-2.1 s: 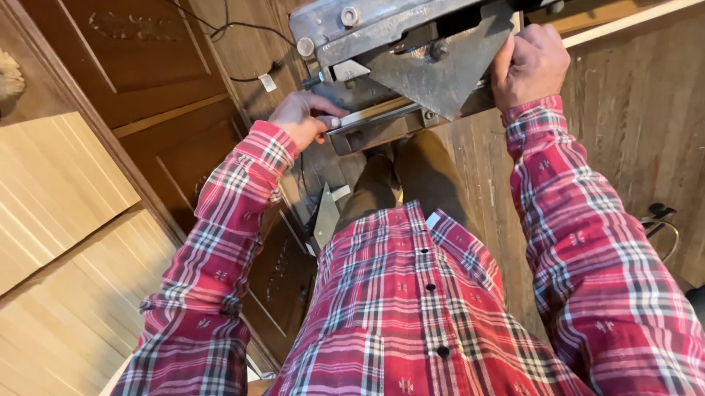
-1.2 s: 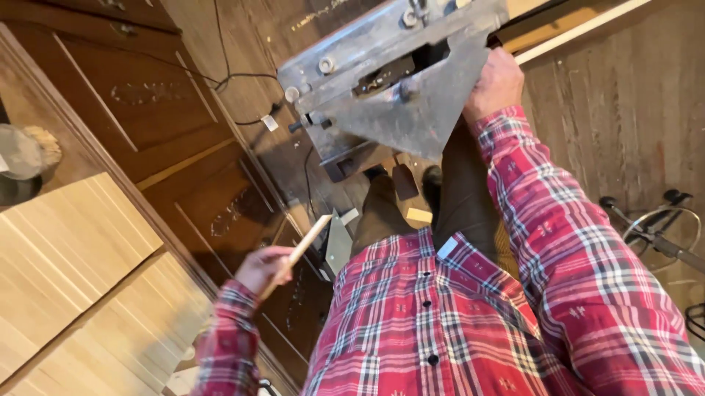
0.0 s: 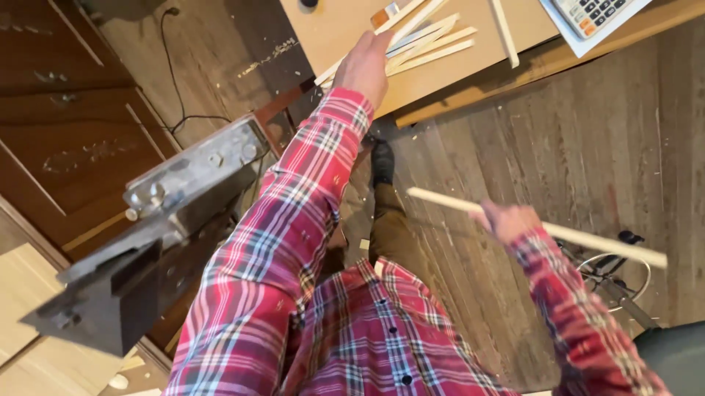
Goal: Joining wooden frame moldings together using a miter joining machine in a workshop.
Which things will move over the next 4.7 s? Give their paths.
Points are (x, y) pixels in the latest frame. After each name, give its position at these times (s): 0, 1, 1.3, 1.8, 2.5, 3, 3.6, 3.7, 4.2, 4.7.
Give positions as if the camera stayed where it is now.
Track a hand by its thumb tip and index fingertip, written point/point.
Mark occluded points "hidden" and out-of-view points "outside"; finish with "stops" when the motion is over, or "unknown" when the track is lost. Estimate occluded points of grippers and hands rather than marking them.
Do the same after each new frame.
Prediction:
short mitered wooden molding strip: (372, 37) outside (431, 31) (403, 34) hidden hidden hidden hidden hidden hidden
long pale wooden molding strip: (536, 227) (519, 263) (521, 263) (521, 249) (414, 294) (335, 309) (267, 208) (263, 202) (260, 203) (251, 208)
white-faced mitered molding strip: hidden hidden hidden (442, 69) (304, 345) (256, 334) (191, 245) (186, 237) (195, 236) (195, 239)
left hand: (379, 61)/(388, 35) (391, 11)/outside (427, 67)/(410, 22) (427, 82)/(436, 51) (297, 346)/(298, 325) (255, 342)/(255, 338) (184, 253)/(184, 245) (179, 243)/(183, 237) (187, 241)/(197, 230) (189, 245)/(193, 236)
right hand: (473, 215)/(485, 208) (465, 242)/(474, 242) (465, 240)/(475, 242) (478, 229)/(481, 230) (352, 299)/(365, 289) (363, 308)/(370, 289) (331, 184)/(317, 179) (326, 178)/(313, 175) (258, 240)/(258, 207) (278, 257)/(279, 250)

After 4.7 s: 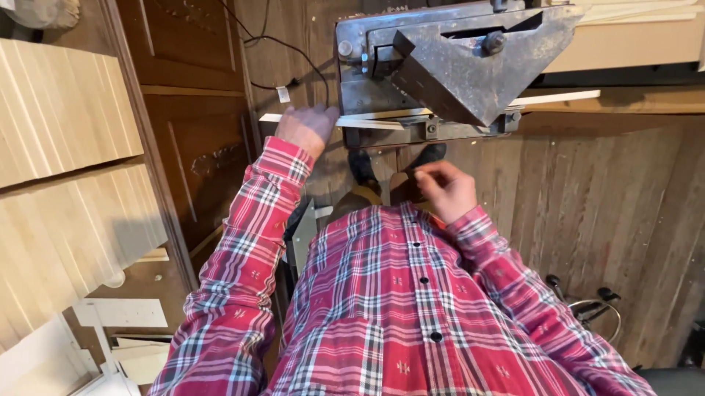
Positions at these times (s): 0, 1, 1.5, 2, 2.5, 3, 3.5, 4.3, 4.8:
long pale wooden molding strip: (424, 111) (441, 131) (434, 132) (434, 127) (435, 125) (434, 124) (434, 123) (443, 117) (445, 107)
white-faced mitered molding strip: (333, 122) (341, 127) (339, 125) (342, 124) (342, 124) (342, 123) (343, 122) (357, 120) (370, 114)
left hand: (325, 125)/(330, 119) (301, 143)/(286, 117) (300, 132)/(290, 122) (301, 128)/(297, 122) (310, 128)/(301, 118) (305, 129)/(299, 120) (306, 128)/(301, 120) (319, 104)/(326, 98) (352, 117)/(363, 112)
right hand: (421, 176)/(420, 170) (380, 134)/(374, 117) (364, 146)/(378, 122) (365, 147)/(370, 121) (369, 147)/(372, 121) (370, 146)/(372, 120) (371, 145)/(373, 120) (379, 152)/(384, 113) (383, 146)/(391, 106)

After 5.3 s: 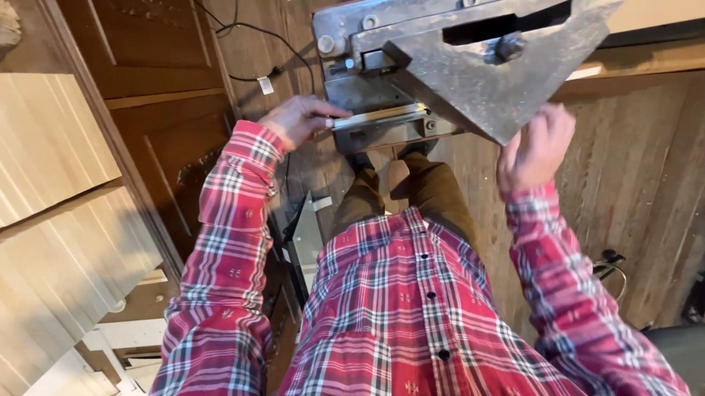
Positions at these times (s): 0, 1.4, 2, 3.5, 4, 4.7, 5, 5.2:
long pale wooden molding strip: (419, 108) (566, 78) (577, 71) (575, 64) (573, 64) (580, 60) (580, 64) (572, 62)
white-faced mitered molding strip: (369, 119) (357, 118) (363, 118) (358, 111) (356, 112) (361, 110) stops
right hand: (513, 134)/(525, 123) (507, 78)/(516, 73) (497, 63)/(504, 60) (494, 62)/(500, 58) (493, 63)/(495, 59) (479, 78)/(490, 59) (468, 77)/(474, 59) (462, 76)/(468, 55)

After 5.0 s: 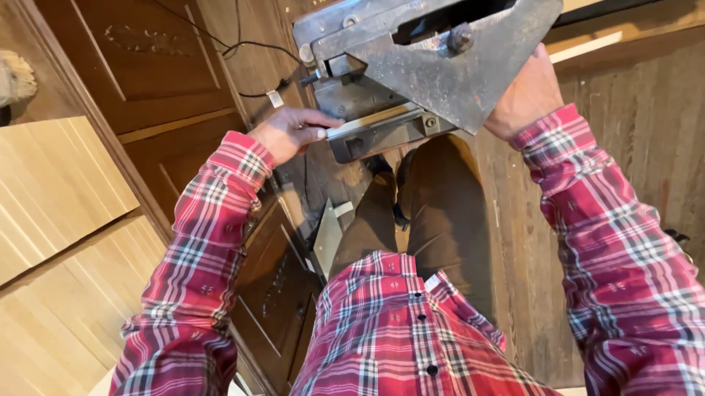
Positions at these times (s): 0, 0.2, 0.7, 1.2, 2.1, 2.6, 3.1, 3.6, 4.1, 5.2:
right hand: (453, 81)/(459, 60) (450, 80)/(455, 56) (472, 64)/(480, 50) (504, 48)/(503, 41) (497, 48)/(508, 65) (493, 49)/(500, 53) (497, 49)/(505, 73) (495, 58)/(497, 55) (494, 59)/(498, 58) (495, 59)/(499, 61)

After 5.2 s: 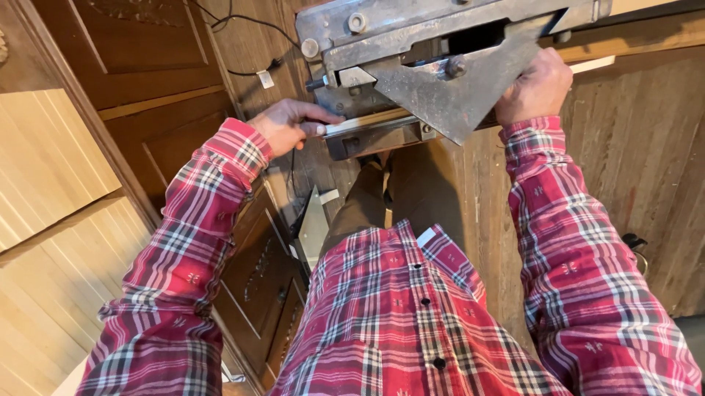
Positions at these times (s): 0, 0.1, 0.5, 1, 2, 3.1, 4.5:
long pale wooden molding strip: (585, 66) (586, 65) (582, 61) (587, 76) (525, 81) (652, 102) (533, 134)
white-faced mitered molding strip: (358, 123) (360, 121) (354, 123) (277, 229) (514, 197) (516, 188) (512, 141)
left hand: (323, 131)/(340, 122) (322, 130)/(340, 120) (319, 132)/(337, 122) (250, 247)/(266, 234) (497, 235)/(493, 205) (491, 229)/(492, 204) (494, 161)/(500, 154)
right hand: (503, 59)/(506, 62) (503, 60)/(508, 75) (503, 57)/(507, 53) (512, 52)/(517, 50) (590, 36)/(566, 48) (699, 88)/(687, 92) (552, 125)/(548, 128)

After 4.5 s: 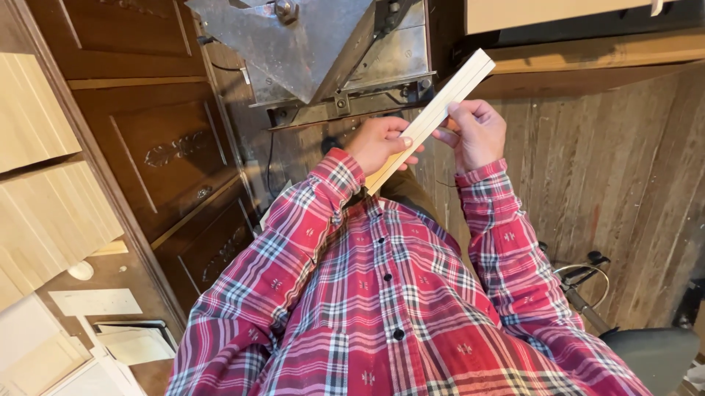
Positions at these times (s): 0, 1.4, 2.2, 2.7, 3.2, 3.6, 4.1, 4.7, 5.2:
long pale wooden molding strip: (443, 113) (462, 116) (456, 147) (577, 78) (582, 71) (571, 27) (515, 106) (391, 154) (315, 197)
white-faced mitered molding strip: (424, 119) (446, 120) (456, 107) (476, 93) (493, 92) (508, 122) (475, 93) (364, 158) (294, 194)
pale mitered molding strip: hidden hidden (481, 87) (593, 46) (593, 41) outside outside outside hidden
left hand: (407, 138)/(417, 133) (396, 150)/(408, 124) (428, 141)/(427, 110) (428, 113)/(430, 92) (442, 108)/(439, 98) (461, 132)/(454, 123) (437, 129)/(432, 118) (328, 188)/(340, 180) (284, 199)/(292, 195)
right hand: (456, 104)/(455, 107) (462, 119)/(464, 104) (443, 124)/(436, 128) (619, 42)/(596, 38) (610, 39)/(589, 32) outside (569, 76)/(532, 54) (396, 153)/(389, 137) (300, 202)/(320, 188)

